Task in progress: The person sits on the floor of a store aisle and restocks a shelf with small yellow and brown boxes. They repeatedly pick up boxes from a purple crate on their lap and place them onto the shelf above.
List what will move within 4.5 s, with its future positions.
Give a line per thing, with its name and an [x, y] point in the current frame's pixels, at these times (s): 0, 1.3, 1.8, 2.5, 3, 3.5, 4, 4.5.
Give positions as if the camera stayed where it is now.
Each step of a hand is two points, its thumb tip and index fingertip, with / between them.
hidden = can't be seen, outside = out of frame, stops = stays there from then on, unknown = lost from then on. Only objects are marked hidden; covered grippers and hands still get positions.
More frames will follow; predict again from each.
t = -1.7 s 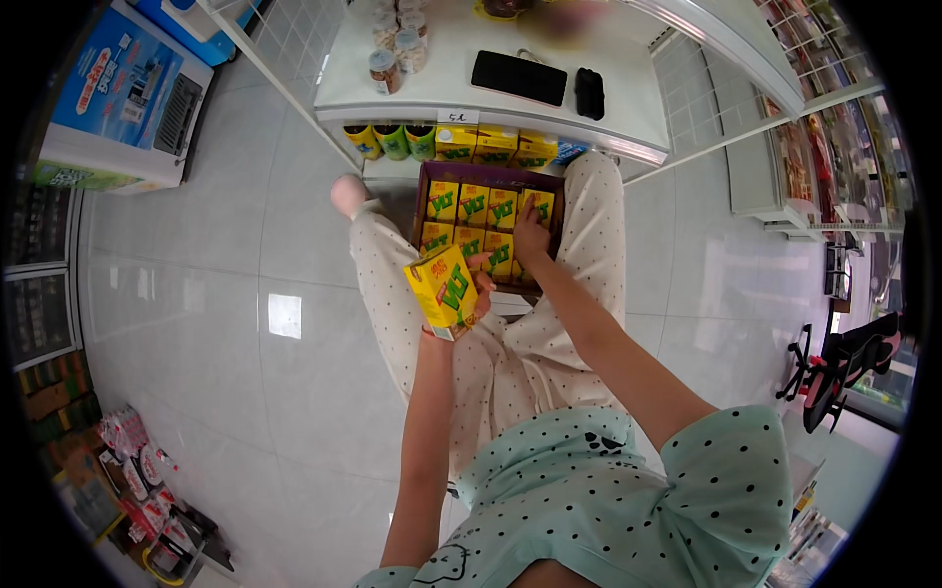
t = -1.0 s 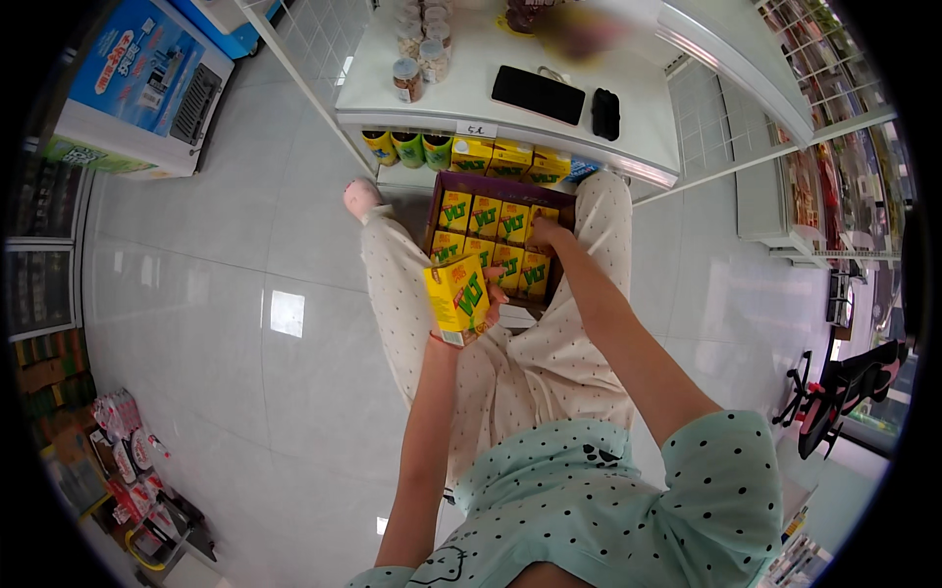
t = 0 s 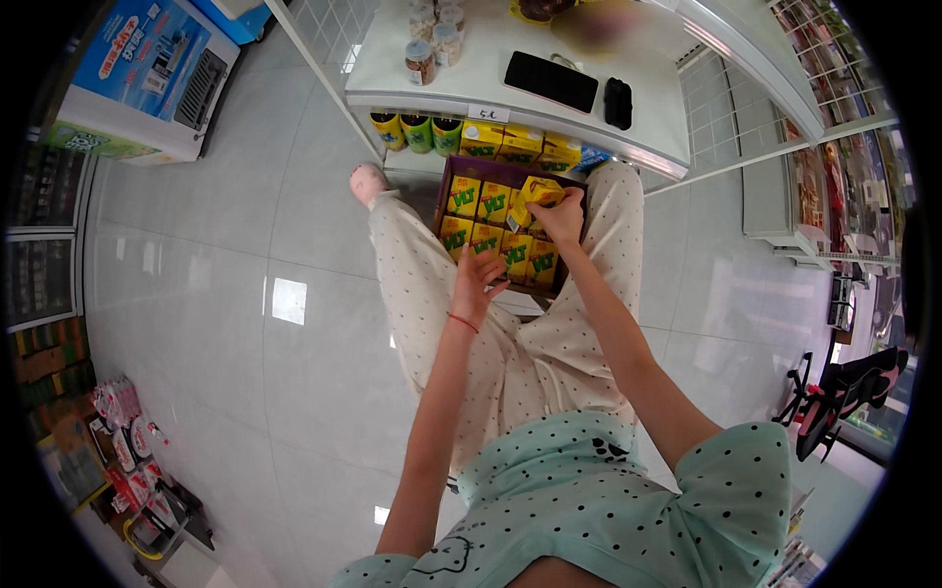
right hand: [529, 203]/[567, 191] [503, 234]/[516, 197] [515, 227]/[516, 210] [503, 250]/[510, 239] [512, 257]/[500, 217] [503, 275]/[516, 231] [502, 276]/[525, 234] [498, 284]/[526, 237]

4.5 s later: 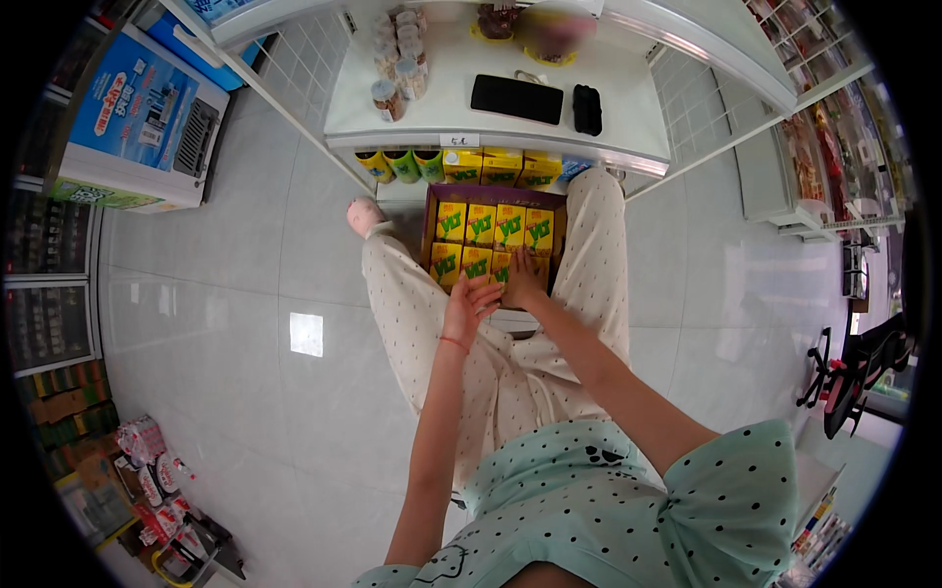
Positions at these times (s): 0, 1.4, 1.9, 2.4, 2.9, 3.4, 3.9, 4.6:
yellow VLT drink carton: hidden outside outside outside outside [534, 300] [507, 287] [500, 265]
yellow VLT drink carton: hidden outside outside outside outside [484, 312] [463, 311] [468, 298]
left hand: [461, 276]/[485, 278] [465, 273]/[492, 274] [464, 269]/[494, 272] [464, 270]/[494, 272] [465, 266]/[494, 268] [449, 262]/[493, 253] [423, 273]/[466, 250] [429, 275]/[464, 258]
right hand: [493, 302]/[516, 252] outside outside outside unknown

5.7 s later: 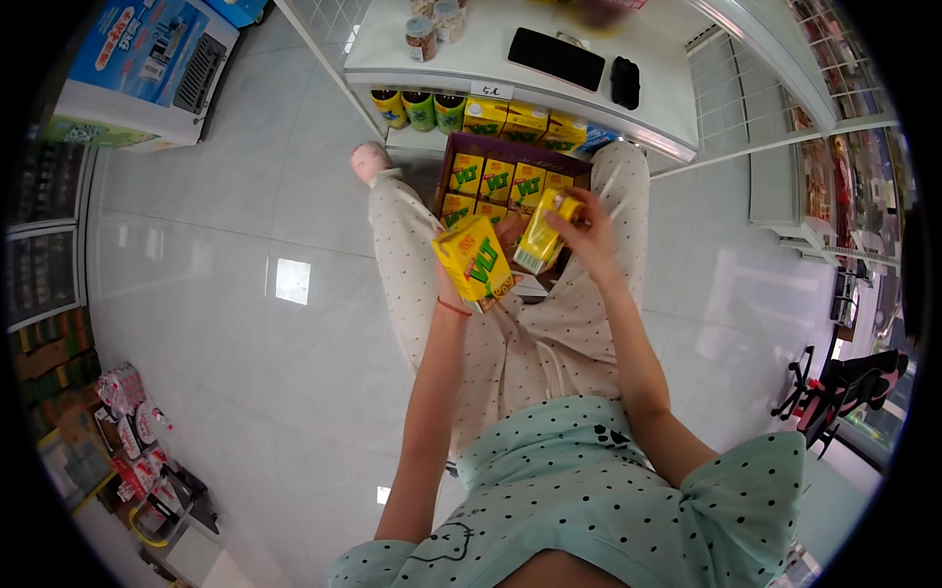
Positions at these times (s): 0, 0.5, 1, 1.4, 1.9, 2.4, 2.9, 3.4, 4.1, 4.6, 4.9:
yellow VLT drink carton: [546, 231] [510, 182] [500, 181] [501, 184] [503, 182] [503, 180] stops
yellow VLT drink carton: [474, 259] [408, 233] [391, 231] [395, 227] [397, 224] [399, 225] [398, 224] [400, 223] [425, 223] [494, 177] [479, 169]
left hand: [433, 226]/[501, 215] [365, 210]/[432, 219] [354, 205]/[412, 224] [361, 199]/[418, 219] [363, 197]/[421, 217] [366, 198]/[421, 217] [365, 196]/[422, 216] [373, 198]/[423, 214] [385, 190]/[444, 186] [356, 204]/[411, 176] [353, 203]/[409, 173]
right hand: [547, 218]/[566, 194] [505, 176]/[540, 173] [484, 171]/[528, 164] [486, 174]/[527, 170] [484, 176]/[528, 169] [473, 201]/[489, 164] [470, 209]/[490, 168] [472, 236]/[490, 188] [433, 227]/[460, 188] [490, 173]/[521, 169] [469, 161]/[512, 159]

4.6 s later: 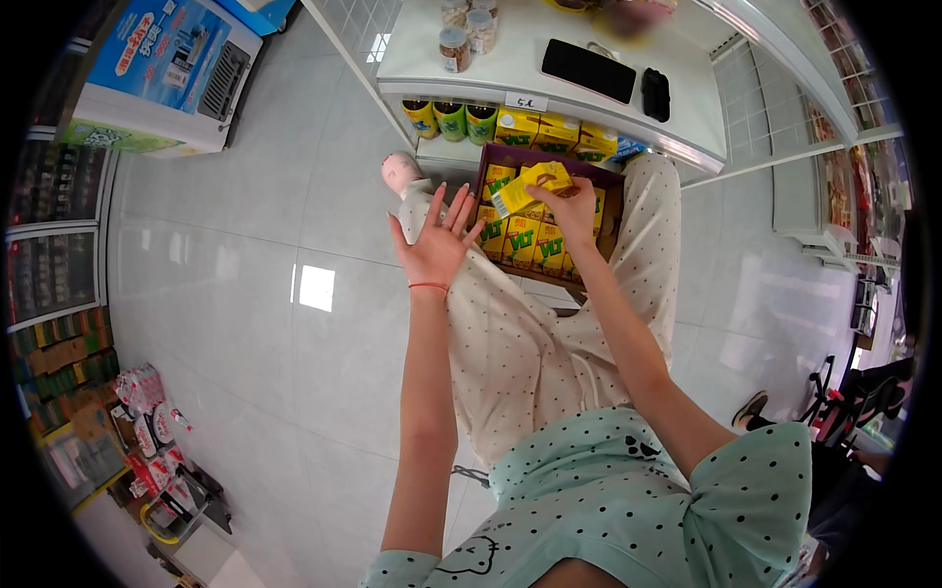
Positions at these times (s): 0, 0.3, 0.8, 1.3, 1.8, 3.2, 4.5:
yellow VLT drink carton: [530, 188] [511, 179] [503, 179] stops
left hand: [392, 214]/[448, 187] [390, 214]/[445, 184] [391, 205]/[448, 175] [394, 202]/[452, 177] [397, 200]/[455, 176] [401, 204]/[455, 182] [421, 206]/[465, 190]
right hand: [527, 185]/[556, 180] [503, 172]/[545, 170] [490, 188]/[526, 175] [499, 219]/[496, 173] [497, 225]/[498, 175] [503, 250]/[502, 218] unknown

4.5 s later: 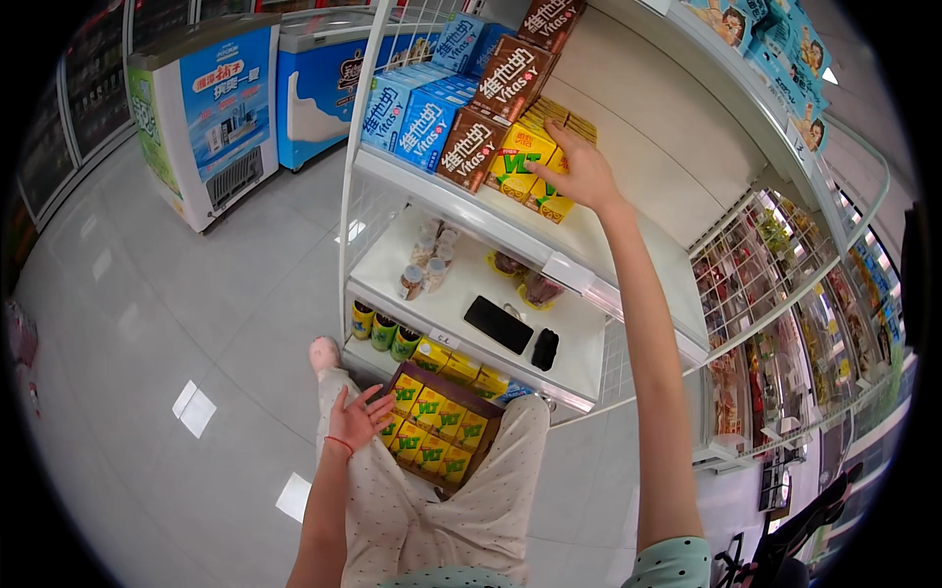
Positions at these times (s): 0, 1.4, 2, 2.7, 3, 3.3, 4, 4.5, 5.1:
yellow VLT drink carton: [556, 185] [579, 186] [480, 393] [455, 458] stops
yellow VLT drink carton: [520, 163] [547, 157] [448, 377] [429, 444] [419, 437] [418, 439] [427, 457] stops
left hand: [344, 384]/[380, 386] [340, 386]/[376, 386] [354, 386]/[385, 388] [422, 449]/[417, 432] [419, 437]/[406, 430] [417, 438]/[402, 431] [425, 450]/[411, 447] [417, 454]/[398, 453] [405, 464]/[402, 456]
right hand: [537, 161]/[549, 123] [524, 171]/[554, 148] [463, 396]/[486, 356] [429, 455]/[444, 440] [435, 456]/[450, 435] [438, 460]/[448, 452] [449, 455]/[455, 442] [443, 464]/[450, 443] [445, 463]/[447, 441]

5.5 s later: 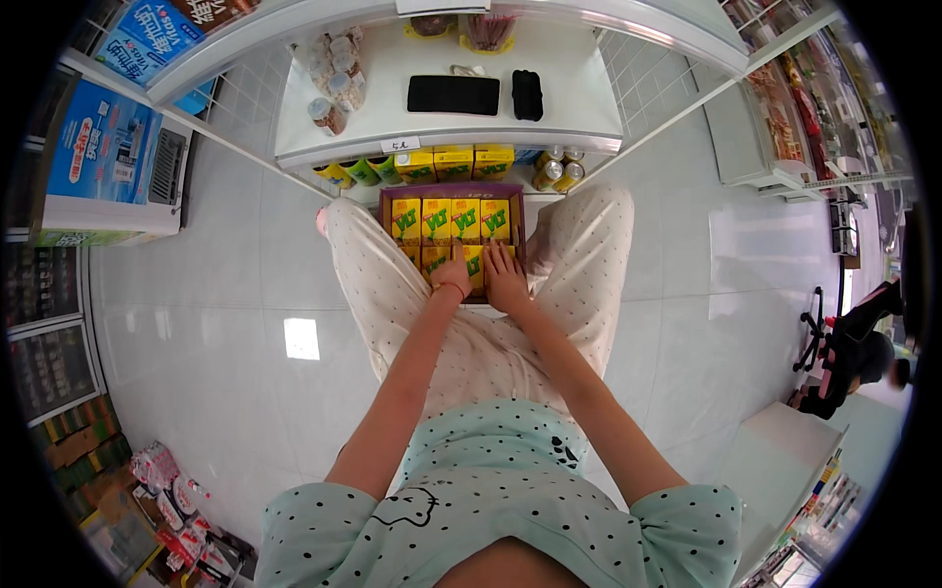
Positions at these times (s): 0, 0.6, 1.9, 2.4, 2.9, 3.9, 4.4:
yellow VLT drink carton: hidden outside outside outside outside [441, 279] [445, 257]
yellow VLT drink carton: hidden outside outside outside outside [412, 236] [398, 233]
left hand: [467, 284]/[453, 244] [470, 287]/[457, 250] outside outside outside [416, 213]/[434, 224] [393, 226]/[415, 218]
right hand: [492, 280]/[488, 248] [497, 290]/[495, 263] [476, 290]/[475, 258] [478, 288]/[475, 258] [477, 286]/[473, 259] [502, 237]/[489, 242] [457, 285]/[475, 260]

